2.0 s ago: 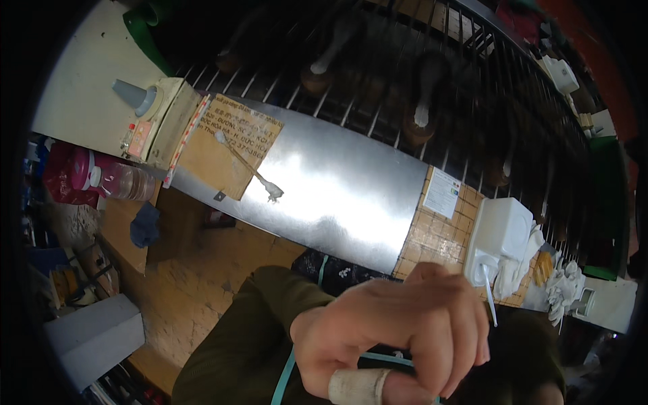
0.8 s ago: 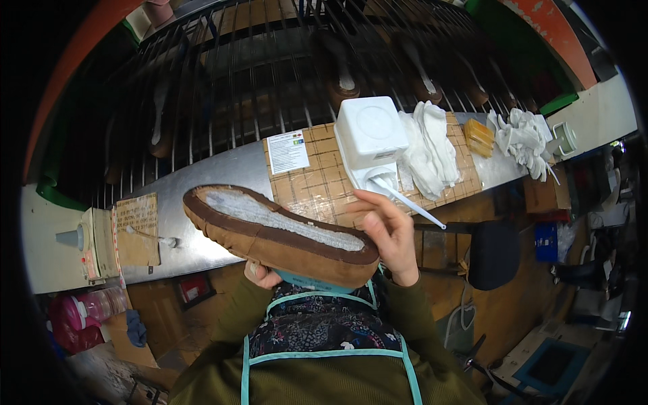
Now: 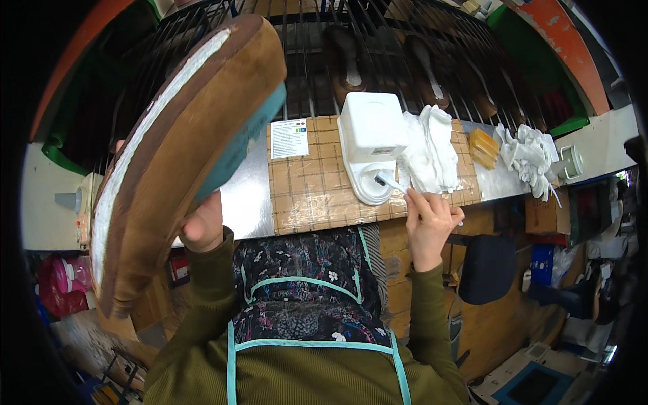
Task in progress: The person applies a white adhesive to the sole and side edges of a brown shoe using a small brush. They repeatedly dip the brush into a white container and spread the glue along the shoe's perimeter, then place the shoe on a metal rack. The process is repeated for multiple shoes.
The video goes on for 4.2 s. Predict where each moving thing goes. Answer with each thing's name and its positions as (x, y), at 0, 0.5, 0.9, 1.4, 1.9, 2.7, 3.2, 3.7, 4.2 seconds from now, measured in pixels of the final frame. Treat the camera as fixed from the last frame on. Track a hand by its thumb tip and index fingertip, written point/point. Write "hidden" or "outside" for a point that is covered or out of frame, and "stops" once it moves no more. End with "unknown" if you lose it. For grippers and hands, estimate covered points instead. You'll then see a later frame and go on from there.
brown shoe on teal last: (182, 162) (180, 185) (280, 173) (306, 168) (310, 173) (305, 155) (310, 167) (311, 164) (302, 153)
small white glue brush: (410, 194) (403, 196) (397, 178) (335, 159) (340, 80) (342, 148) (352, 75) (345, 129) (353, 145)
left hand: (198, 225)/(167, 153) (204, 210)/(162, 162) (267, 171)/(243, 158) (293, 179)/(271, 174) (294, 188)/(279, 183) (287, 164)/(273, 156) (297, 178)/(284, 174) (289, 172)/(279, 169) (286, 158)/(278, 159)
right hand: (409, 198)/(411, 192) (412, 197)/(409, 202) (403, 190)/(407, 185) (342, 172)/(345, 158) (353, 95)/(356, 82) (353, 153)/(354, 141) (364, 84)/(367, 71) (356, 136)/(359, 122) (361, 162)/(361, 150)

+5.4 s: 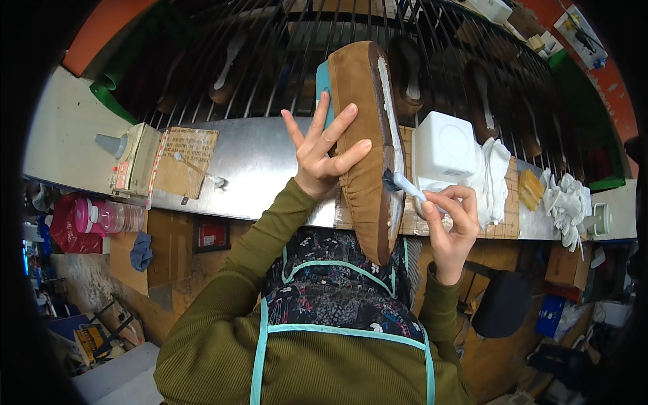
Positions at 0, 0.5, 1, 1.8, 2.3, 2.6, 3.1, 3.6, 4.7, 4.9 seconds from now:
brown shoe on teal last: (367, 152) (365, 148) (362, 146) (386, 132) (390, 134) (379, 143) (336, 175) (308, 180) (378, 179) (377, 176)
small white glue brush: (415, 192) (413, 227) (414, 184) (444, 203) (436, 136) (414, 123) (464, 220) (454, 211) (413, 147) (419, 118)
left hand: (367, 155)/(370, 147) (368, 143)/(368, 120) (364, 145)/(367, 124) (377, 130)/(372, 87) (385, 178)/(377, 97) (374, 224)/(393, 138) (286, 212)/(332, 169) (261, 132)/(338, 135) (357, 195)/(373, 153) (357, 202)/(370, 152)
right hand: (424, 201)/(428, 190) (416, 239)/(421, 229) (421, 199)/(426, 189) (443, 209)/(450, 198) (429, 155)/(435, 137) (406, 136)/(411, 112) (470, 230)/(474, 227) (465, 216)/(467, 215) (421, 163)/(425, 153) (430, 136)/(433, 127)

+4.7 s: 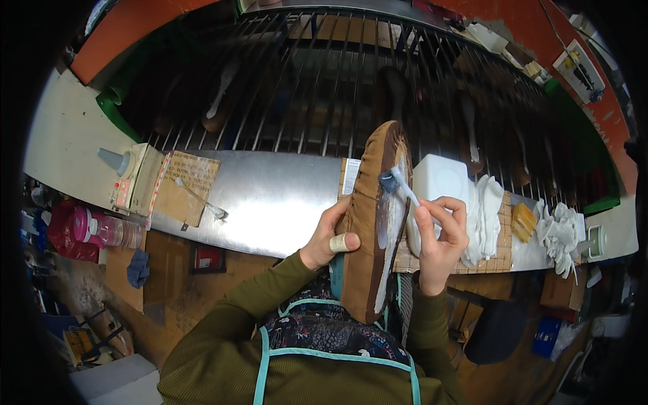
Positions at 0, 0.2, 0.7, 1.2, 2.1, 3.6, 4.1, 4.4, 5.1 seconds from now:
brown shoe on teal last: (375, 223) (374, 220) (376, 221) (377, 225) (363, 222) (357, 207) (312, 239) (319, 271) (336, 270)
small white glue brush: (409, 193) (417, 165) (427, 167) (426, 203) (396, 242) (411, 254) (359, 233) (317, 244) (449, 214)
left hand: (354, 240)/(371, 195) (354, 247)/(368, 195) (355, 243)/(371, 191) (370, 206)/(385, 185) (344, 197)/(363, 187) (351, 150)/(373, 165) (349, 242)/(379, 213) (321, 249)/(367, 283) (334, 214)/(383, 233)
right hand: (416, 208)/(421, 199) (426, 183)/(430, 174) (432, 179)/(439, 168) (429, 208)/(436, 198) (403, 255)/(407, 246) (415, 258)/(421, 248) (364, 233)/(364, 216) (322, 238)/(313, 223) (452, 222)/(450, 211)

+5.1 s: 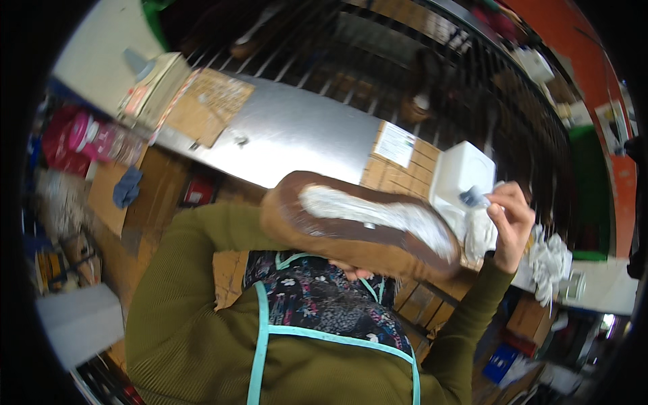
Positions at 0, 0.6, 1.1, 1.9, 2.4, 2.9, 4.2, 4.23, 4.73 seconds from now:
brown shoe on teal last: (359, 225) (400, 156) (395, 159) (408, 164) (403, 162) (388, 157) (401, 166) stops
small white glue brush: (483, 199) (460, 236) (475, 216) (396, 238) (471, 129) (461, 243) (473, 237) stops
thin white sole filler pad: hidden hidden hidden hidden hidden hidden (396, 276) (385, 271) (413, 169)
left hand: (379, 165)/(412, 201) (380, 112)/(408, 132) (373, 113)/(409, 137) (387, 113)/(416, 139) (388, 110)/(421, 134) (373, 114)/(402, 135) (380, 117)/(410, 139) (381, 115)/(412, 138) (387, 117)/(417, 140)
right hand: (484, 208)/(484, 197) (464, 245)/(466, 247) (475, 230)/(483, 227) (399, 256)/(408, 245) (472, 147)/(479, 142) (457, 259)/(465, 255) (413, 272)/(410, 269) (413, 259)/(410, 256) (440, 137)/(445, 132)

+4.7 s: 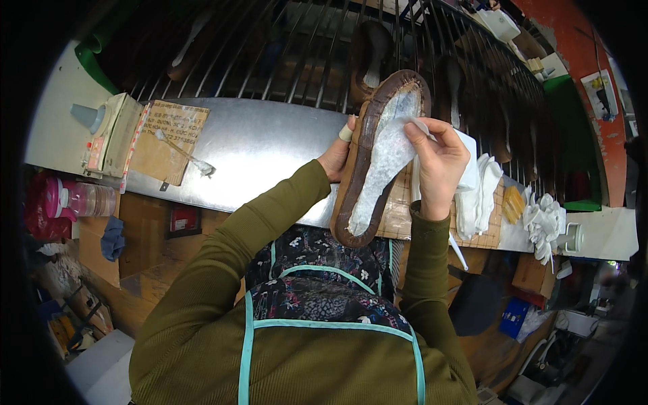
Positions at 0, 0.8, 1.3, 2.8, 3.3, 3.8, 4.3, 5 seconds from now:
brown shoe on teal last: (379, 159) (381, 159) (376, 160) (376, 156) (375, 157) (369, 151) (315, 145) (251, 45)
small white glue brush: (456, 248) (456, 248) (446, 229) (426, 141) (402, 184) (420, 166) (444, 221) (451, 238)
thin white sole filler pad: (385, 167) (385, 158) (378, 159) (377, 159) (377, 159) (368, 153) (317, 130) (254, 27)
left hand: (349, 112)/(386, 128) (348, 111)/(390, 121) (346, 107)/(377, 118) (343, 110)/(387, 123) (343, 111)/(382, 126) (334, 110)/(375, 120) (326, 157)/(328, 139) (226, 57)/(237, 49)
right hand: (409, 128)/(414, 121) (388, 171)/(393, 130) (442, 234)/(453, 221) (429, 163)/(436, 153) (409, 198)/(418, 187) (425, 180)/(433, 173) (445, 231)/(449, 225) (381, 207)/(385, 188)

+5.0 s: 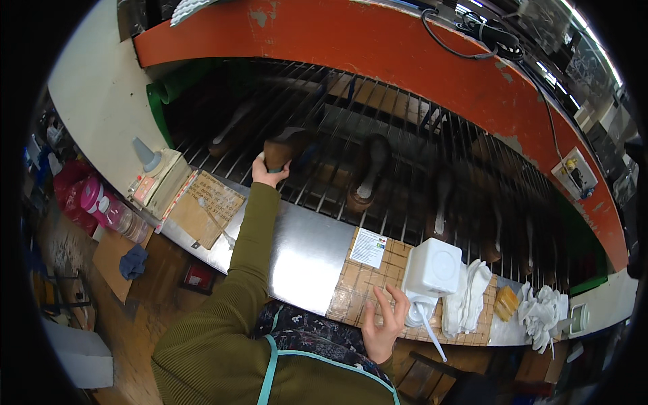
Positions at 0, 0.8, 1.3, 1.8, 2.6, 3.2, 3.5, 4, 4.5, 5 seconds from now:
brown shoe on teal last: (370, 172) (365, 181) (330, 286) (302, 276) (339, 280) (374, 272) (370, 283) (372, 289) (380, 288) (374, 283)
small white glue brush: (430, 331) (430, 331) (430, 331) (431, 324) (426, 326) (396, 308) (406, 271) (429, 246) (415, 284) (392, 309)
left hand: (264, 152)/(275, 147) (297, 209)/(305, 204) (280, 309)/(323, 280) (313, 303)/(336, 264) (344, 279)/(331, 243) (356, 261)/(357, 248) (342, 278)/(354, 251) (349, 279)/(357, 259) (366, 273)/(365, 273) (377, 268)/(370, 251)
right hand: (370, 304)/(374, 289) (359, 177)/(382, 166) (422, 314)/(435, 284) (427, 323)/(434, 318) (430, 327)/(422, 331) (395, 315)/(404, 304) (405, 280)/(412, 268) (431, 253)/(439, 242) (416, 289)/(421, 279) (400, 314)/(405, 303)

